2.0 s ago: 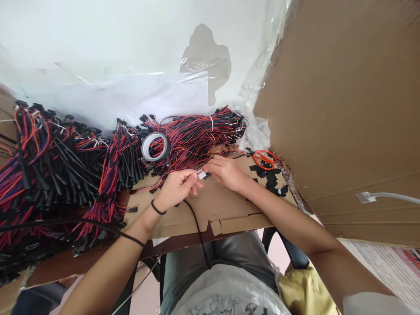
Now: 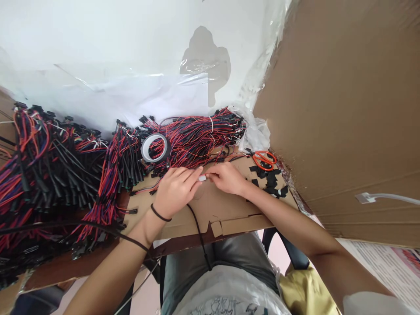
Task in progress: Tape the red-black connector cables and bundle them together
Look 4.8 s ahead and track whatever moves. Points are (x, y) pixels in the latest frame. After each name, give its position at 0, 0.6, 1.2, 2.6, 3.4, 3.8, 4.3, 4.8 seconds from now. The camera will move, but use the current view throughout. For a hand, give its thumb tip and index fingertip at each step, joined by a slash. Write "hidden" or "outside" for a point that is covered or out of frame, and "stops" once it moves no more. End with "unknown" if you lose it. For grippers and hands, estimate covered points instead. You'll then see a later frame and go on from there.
left hand: (199, 181)/(204, 171) (199, 179)/(205, 178) (200, 178)/(199, 178) (193, 170)/(193, 176) (200, 181)/(201, 181) (200, 179)/(198, 188) (203, 178)/(199, 183) (188, 182)/(185, 186)

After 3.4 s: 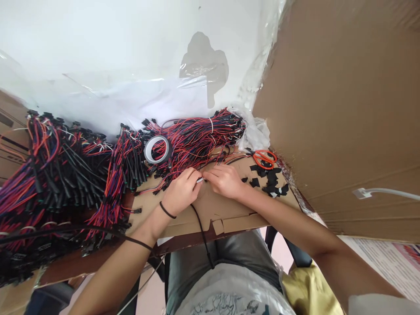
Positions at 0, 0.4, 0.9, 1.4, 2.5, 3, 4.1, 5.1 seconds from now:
black tape roll: (157, 150) (157, 150) (157, 150) (157, 150) (181, 155) (195, 162) (189, 165) (189, 163)
left hand: (201, 181)/(202, 181) (201, 179)/(199, 187) (203, 178)/(200, 183) (189, 181)/(187, 186) (190, 170)/(189, 166) (201, 179)/(203, 175) (199, 177)/(201, 171) (196, 180)/(203, 170)
right hand: (208, 176)/(204, 176) (205, 179)/(203, 179) (205, 179)/(204, 180) (207, 179)/(207, 181) (211, 166)/(205, 151) (210, 164)/(208, 164) (215, 157)/(215, 137) (212, 158)/(215, 161)

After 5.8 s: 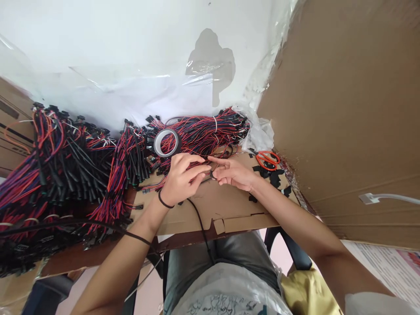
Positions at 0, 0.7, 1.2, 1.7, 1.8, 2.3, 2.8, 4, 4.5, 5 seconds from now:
red-black connector cable: (207, 179) (207, 179) (206, 177) (202, 176) (202, 178) (204, 180) (211, 174) (210, 169) stops
small piece of tape: (211, 166) (206, 173) (216, 160) (207, 189) (206, 172) (218, 159) (218, 161) (211, 166) (212, 166) (213, 169)
left hand: (202, 172)/(208, 169) (205, 173)/(203, 175) (194, 175)/(193, 177) (199, 175)/(198, 179) (203, 178)/(200, 182) (209, 180)/(204, 185) (220, 173)/(216, 177) (214, 170)/(211, 176) stops
right hand: (213, 176)/(206, 159) (207, 170)/(204, 166) (214, 160)/(219, 163) (207, 189)/(209, 189) (206, 179)/(207, 179) (214, 161)/(220, 162) (215, 163)/(221, 166) (212, 167)/(212, 171) (214, 166)/(213, 170) (219, 164)/(210, 161)

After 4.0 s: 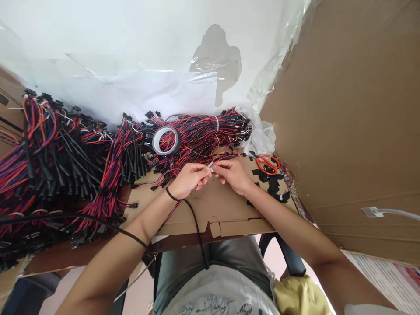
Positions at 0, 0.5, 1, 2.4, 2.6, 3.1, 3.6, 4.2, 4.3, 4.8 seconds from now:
small piece of tape: (211, 167) (212, 167) (213, 170) (216, 177) (214, 175) (216, 172) (216, 175) hidden hidden hidden
left hand: (213, 171)/(211, 178) (211, 170)/(212, 175) (213, 172)/(210, 177) (221, 175)/(215, 183) (217, 169)/(215, 178) (214, 173)/(215, 175) (214, 171)/(212, 175) (210, 166)/(209, 177) (208, 164)/(207, 171) (216, 173)/(211, 179)
right hand: (211, 169)/(212, 172) (214, 168)/(212, 171) (219, 166)/(210, 162) (221, 168)/(216, 173) (221, 168)/(217, 173) (222, 167)/(218, 172) (220, 167)/(213, 171) stops

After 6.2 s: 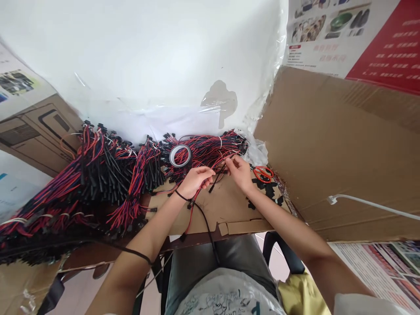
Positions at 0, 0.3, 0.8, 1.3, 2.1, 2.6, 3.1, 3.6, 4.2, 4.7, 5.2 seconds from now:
red-black connector cable: (215, 171) (198, 165) (137, 174) hidden hidden hidden hidden hidden hidden hidden hidden
red-black connector cable: hidden hidden hidden hidden hidden (212, 167) (215, 170) (214, 166) (218, 168) (221, 166) (227, 169)
left hand: (215, 172)/(215, 175) (188, 187)/(193, 187) (118, 198)/(119, 203) (153, 184)/(156, 186) (185, 161)/(186, 164) (197, 167)/(198, 170) (200, 188)/(194, 193) (196, 166)/(197, 176) (200, 176)/(201, 180) (195, 169)/(198, 174) (200, 186)/(206, 187)
right hand: (225, 158)/(224, 163) (215, 131)/(213, 134) (146, 140)/(147, 145) (218, 157)/(215, 158) (229, 174)/(229, 175) (228, 168)/(224, 166) (241, 158)/(239, 156) (238, 158)/(241, 150) (241, 159)/(242, 151) (245, 160)/(245, 152) (251, 155)/(256, 153)

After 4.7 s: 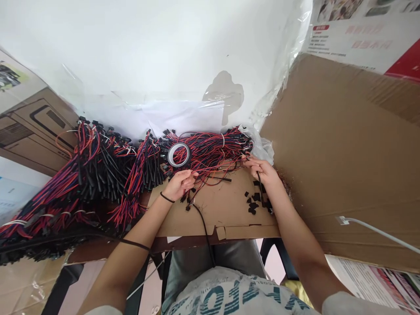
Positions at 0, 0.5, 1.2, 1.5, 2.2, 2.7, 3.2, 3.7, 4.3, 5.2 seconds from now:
black tape roll: (179, 156) (179, 156) (179, 156) (179, 156) (190, 165) (202, 173) (204, 175) (200, 172) (199, 174) (184, 155)
red-black connector cable: (222, 169) (229, 172) (208, 188) (208, 185) stops
left hand: (195, 172)/(198, 176) (199, 189)/(205, 189) (204, 193)/(205, 194) (200, 184)/(202, 188) (197, 177)/(197, 173) (208, 186)/(209, 182) (208, 188)/(210, 183) (206, 185)/(208, 179) (206, 186)/(208, 181) (193, 172)/(197, 165)
right hand: (249, 162)/(249, 153) (256, 156)/(261, 154) (209, 186)/(213, 188) (214, 183)/(217, 188) (214, 178)/(211, 169) (213, 175)/(212, 171) (219, 172)/(219, 177) (217, 175)/(218, 180) (214, 177)/(209, 175) (226, 165)/(226, 164)

